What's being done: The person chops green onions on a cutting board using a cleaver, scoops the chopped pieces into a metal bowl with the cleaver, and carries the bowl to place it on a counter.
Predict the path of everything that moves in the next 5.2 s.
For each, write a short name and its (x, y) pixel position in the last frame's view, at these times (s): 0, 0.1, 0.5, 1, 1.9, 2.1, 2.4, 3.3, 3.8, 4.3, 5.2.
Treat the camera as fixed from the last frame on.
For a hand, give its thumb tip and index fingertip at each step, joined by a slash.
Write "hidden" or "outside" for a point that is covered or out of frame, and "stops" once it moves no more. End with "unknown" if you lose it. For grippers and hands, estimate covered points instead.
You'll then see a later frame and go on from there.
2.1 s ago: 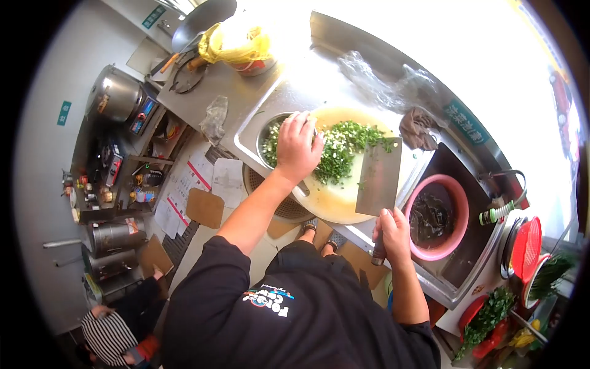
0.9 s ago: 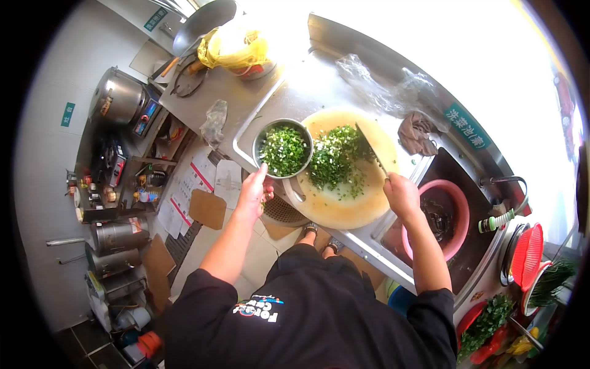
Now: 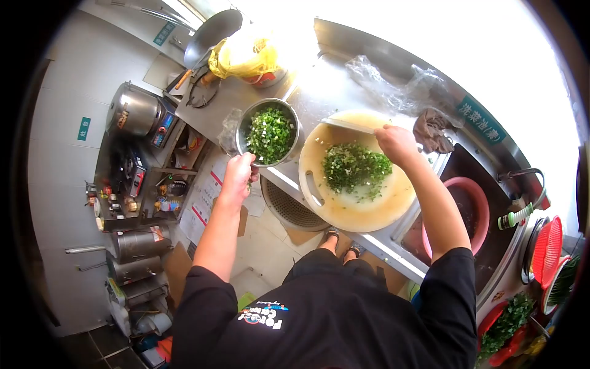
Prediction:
steel cleaver: (348, 125) (335, 137) (386, 142) (404, 182) (363, 202) (353, 146) (373, 155) (376, 179) (364, 189) (375, 147) (424, 193)
round metal bowl: (269, 133) (270, 129) (317, 113) (338, 113) stops
pile of chopped green onions: (356, 169) (355, 169) (355, 170) (355, 170) (353, 160) (348, 113) (341, 159) (357, 160) (355, 161) (351, 120) (339, 114)
left hand: (253, 154)/(254, 158) (253, 150)/(254, 155) (301, 129)/(302, 134) (321, 144)/(323, 148) (366, 173)/(363, 166) (352, 113)/(349, 107) (355, 110)/(349, 95) (358, 164)/(346, 147) (363, 158)/(359, 151) (352, 106)/(346, 95) (365, 172)/(365, 169)
right hand: (382, 138)/(381, 139) (372, 143)/(370, 144) (421, 164)/(418, 162) (412, 214)/(412, 217) (365, 232)/(362, 241) (360, 173)/(360, 188) (379, 185)/(377, 198) (382, 202)/(382, 212) (366, 219)/(366, 228) (380, 180)/(378, 191) (415, 223)/(414, 230)

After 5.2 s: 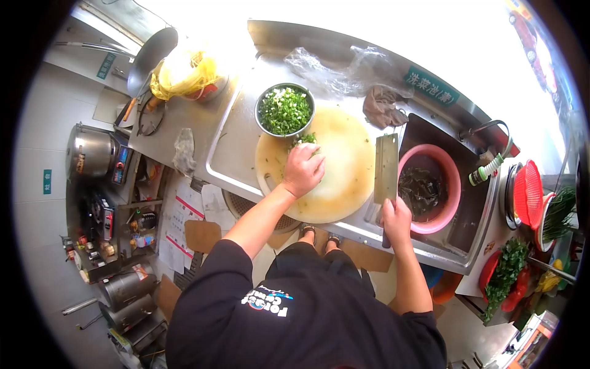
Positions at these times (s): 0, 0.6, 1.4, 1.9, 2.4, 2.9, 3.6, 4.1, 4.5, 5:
steel cleaver: (386, 169) (357, 154) (324, 143) (317, 171) (370, 193) (308, 187) (324, 108) (329, 101) (332, 88) (327, 85)
round metal bowl: (285, 111) (285, 111) (275, 95) (293, 107) (277, 110) stops
pile of chopped green onions: (285, 111) (285, 111) (273, 94) (287, 105) (234, 107) stops
left hand: (322, 162)/(321, 159) (309, 155)/(308, 153) (257, 111)/(261, 119) (274, 127)/(279, 134) (277, 155)/(275, 147) (305, 170)/(298, 156) (302, 91)/(299, 88) (298, 89)/(297, 87) (306, 89)/(302, 86) (266, 69)/(289, 70)
right hand: (385, 200)/(385, 207) (372, 187)/(375, 188) (357, 160)/(354, 156) (357, 186)/(355, 184) (374, 218)/(371, 227) (309, 209)/(309, 218) (329, 141)/(326, 151) (332, 133)/(329, 144) (333, 122)/(328, 134) (341, 122)/(339, 133)

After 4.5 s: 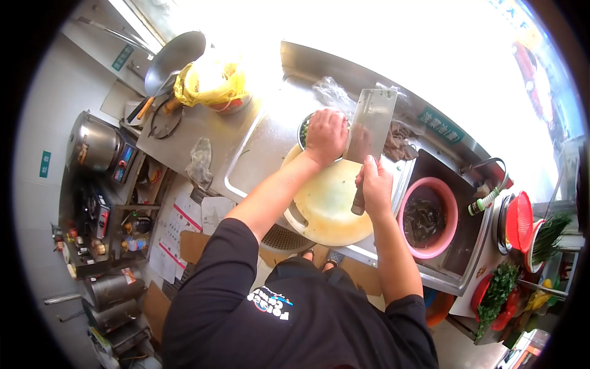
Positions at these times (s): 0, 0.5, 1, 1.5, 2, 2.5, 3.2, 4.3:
steel cleaver: (371, 125) (366, 122) (344, 134) (352, 151) (356, 149) (357, 165) (365, 128) (351, 214)
pile of chopped green onions: (307, 133) (307, 133) (307, 133) (307, 133) (307, 133) (307, 133) (307, 133) (322, 140)
left hand: (346, 122)/(343, 119) (311, 97)/(330, 101) (316, 98)/(335, 104) (336, 111)/(336, 97) (355, 131)/(354, 127) (361, 118)/(357, 114) (364, 140)/(360, 138) (304, 151)/(303, 156)
right hand: (368, 156)/(363, 166) (375, 157)/(371, 166) (352, 172)/(347, 180) (364, 182)/(365, 188) (360, 175)/(358, 184) (365, 192)/(364, 202) (363, 163)/(358, 169) (370, 246)/(372, 236)

